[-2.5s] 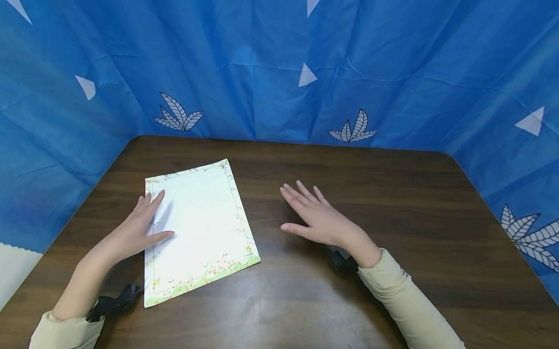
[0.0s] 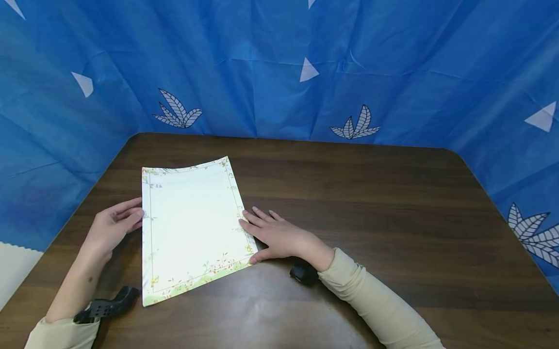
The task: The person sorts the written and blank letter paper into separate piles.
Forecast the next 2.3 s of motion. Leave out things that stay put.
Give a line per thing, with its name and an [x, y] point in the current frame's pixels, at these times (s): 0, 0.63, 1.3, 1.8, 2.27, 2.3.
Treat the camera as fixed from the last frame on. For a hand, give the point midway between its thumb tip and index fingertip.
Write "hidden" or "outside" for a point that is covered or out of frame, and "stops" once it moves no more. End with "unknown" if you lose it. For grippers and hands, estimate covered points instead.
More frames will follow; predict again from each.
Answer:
floral-bordered letter paper sheet: [194, 227] [194, 226] [195, 225] [192, 219] [191, 207] [191, 206]
left hand: [135, 204] [139, 204] [146, 210] [143, 221] [139, 214] [140, 213]

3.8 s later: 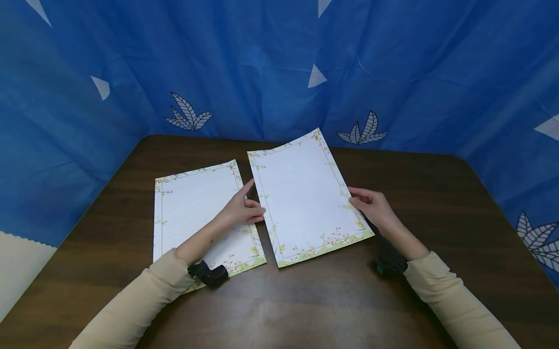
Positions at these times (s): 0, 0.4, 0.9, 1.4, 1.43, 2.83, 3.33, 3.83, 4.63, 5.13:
floral-bordered letter paper sheet: [197, 215] [197, 215] [197, 215] [197, 215] [197, 215] [197, 215] [197, 215] [197, 215] [207, 225] [204, 225]
left hand: [258, 194] [259, 198] [259, 201] [224, 184] [218, 183] [142, 187] [145, 188] [149, 186] [148, 198] [150, 195]
right hand: [350, 194] [348, 198] [345, 203] [346, 198] [344, 197] [244, 247] unknown

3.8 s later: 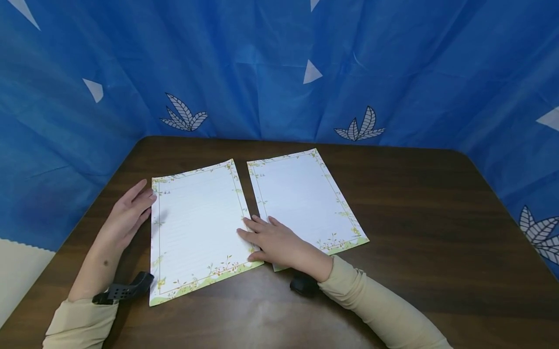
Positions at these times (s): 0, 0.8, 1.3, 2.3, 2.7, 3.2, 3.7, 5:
left hand: [145, 188] [144, 200] [146, 197] [149, 198] [137, 199] [146, 228] [146, 227] [134, 235]

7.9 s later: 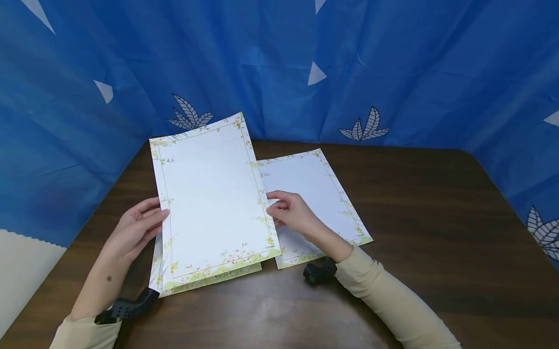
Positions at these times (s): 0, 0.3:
floral-bordered letter paper sheet: [213, 202] [238, 187]
left hand: [164, 207] [186, 194]
right hand: [264, 205] [285, 194]

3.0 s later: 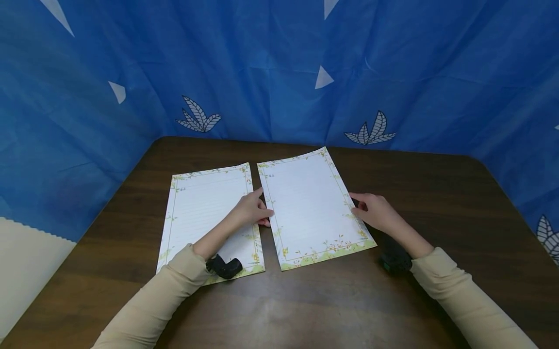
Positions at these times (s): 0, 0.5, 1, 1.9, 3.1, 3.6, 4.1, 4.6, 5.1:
left hand: [267, 200] [248, 197] [160, 196] [158, 201] unknown
right hand: [352, 203] [352, 198] [294, 204] unknown

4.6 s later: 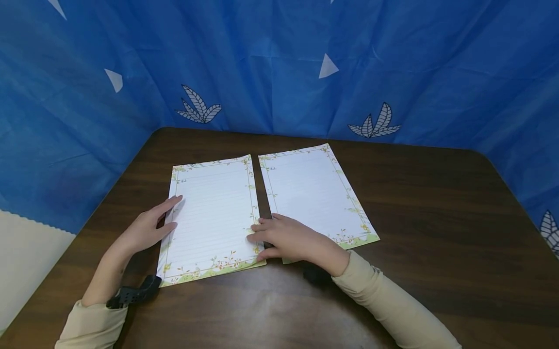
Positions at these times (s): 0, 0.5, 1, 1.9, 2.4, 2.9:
floral-bordered letter paper sheet: [212, 215] [212, 216] [211, 216] [212, 212] [212, 212] [207, 204]
right hand: [251, 253] [254, 243] [247, 226] [249, 215] [249, 214] [249, 210]

